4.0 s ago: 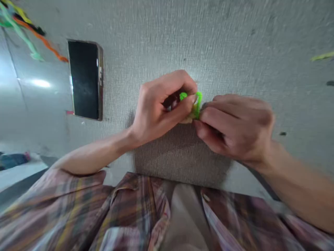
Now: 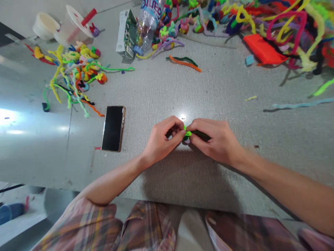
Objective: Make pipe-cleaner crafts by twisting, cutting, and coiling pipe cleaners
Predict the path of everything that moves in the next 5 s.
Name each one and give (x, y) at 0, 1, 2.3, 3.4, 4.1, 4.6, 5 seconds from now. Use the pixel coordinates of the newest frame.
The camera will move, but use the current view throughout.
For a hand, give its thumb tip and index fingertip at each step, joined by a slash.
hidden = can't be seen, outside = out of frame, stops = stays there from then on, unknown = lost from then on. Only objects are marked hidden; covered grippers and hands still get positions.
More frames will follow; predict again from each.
right hand: (190, 133)/(189, 139) (193, 136)/(190, 138) (191, 137)/(191, 140) (188, 137)/(190, 140) (190, 138)/(190, 139) (194, 138)/(191, 139) (195, 139)/(192, 138)

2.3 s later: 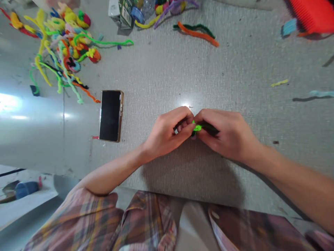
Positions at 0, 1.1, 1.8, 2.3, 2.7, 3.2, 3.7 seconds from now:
left hand: (195, 124)/(188, 130) (199, 125)/(188, 129) (200, 125)/(189, 130) (195, 126)/(189, 130) (196, 126)/(188, 130) (195, 126)/(189, 131) (201, 132)/(189, 130)

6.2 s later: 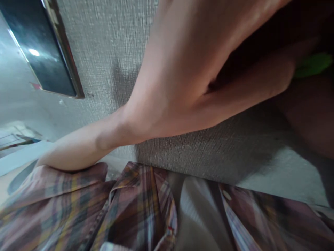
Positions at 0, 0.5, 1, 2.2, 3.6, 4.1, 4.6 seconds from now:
small pipe-cleaner craft with lime green stem: (312, 66) (302, 69) (290, 72) (281, 76) (277, 71) (261, 79) (265, 79)

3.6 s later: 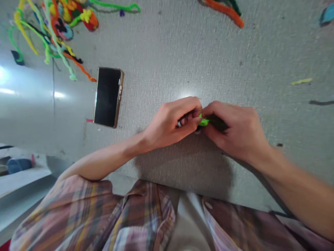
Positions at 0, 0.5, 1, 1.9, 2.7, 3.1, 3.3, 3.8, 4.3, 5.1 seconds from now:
left hand: (201, 118)/(193, 123) (198, 116)/(192, 122) (198, 117)/(193, 123) (197, 117)/(192, 122) (197, 117)/(192, 123) (197, 117)/(192, 123) (196, 117)/(192, 123) (197, 116)/(192, 122) (198, 115)/(191, 122) (194, 108)/(185, 117)

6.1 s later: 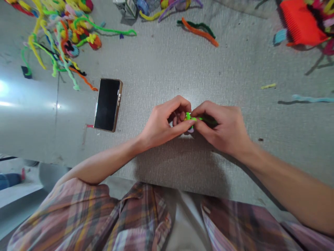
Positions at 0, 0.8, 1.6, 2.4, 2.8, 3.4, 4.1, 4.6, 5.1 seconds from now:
small pipe-cleaner craft with lime green stem: (189, 120) (186, 122) (185, 121) (183, 128) (185, 128) (191, 125) stops
left hand: (199, 122)/(189, 117) (183, 118)/(187, 119) (179, 119)/(188, 116) (177, 120)/(186, 119) (183, 121)/(188, 118) (187, 117)/(187, 118) (191, 117)/(188, 119) (190, 116)/(188, 119) (187, 116)/(186, 119)
right hand: (192, 118)/(192, 123) (190, 119)/(191, 123) (187, 119)/(190, 117) (186, 126)/(191, 122) (190, 125)/(191, 121) (194, 120)/(202, 124) (191, 121)/(201, 126) (191, 118)/(199, 124) (188, 118)/(195, 124)

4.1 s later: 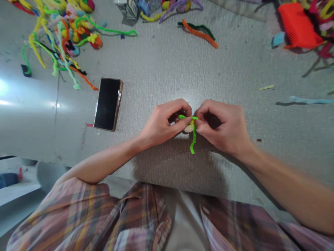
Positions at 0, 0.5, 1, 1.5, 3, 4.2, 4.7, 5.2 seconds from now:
left hand: (191, 118)/(188, 119) (189, 116)/(188, 119) (187, 116)/(186, 120) (188, 116)/(185, 120) (187, 117)/(185, 124) stops

